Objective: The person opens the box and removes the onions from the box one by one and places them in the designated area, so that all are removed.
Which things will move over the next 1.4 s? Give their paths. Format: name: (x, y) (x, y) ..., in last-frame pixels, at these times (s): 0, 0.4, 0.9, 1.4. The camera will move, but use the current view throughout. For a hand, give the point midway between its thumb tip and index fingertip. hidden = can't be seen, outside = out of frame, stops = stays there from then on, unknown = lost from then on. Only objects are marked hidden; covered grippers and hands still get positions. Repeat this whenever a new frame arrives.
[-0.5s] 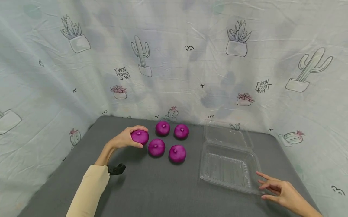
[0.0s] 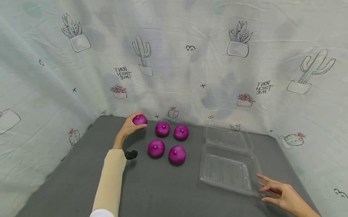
purple onion: (140, 121) (145, 125) stops
left hand: (143, 121) (147, 125) stops

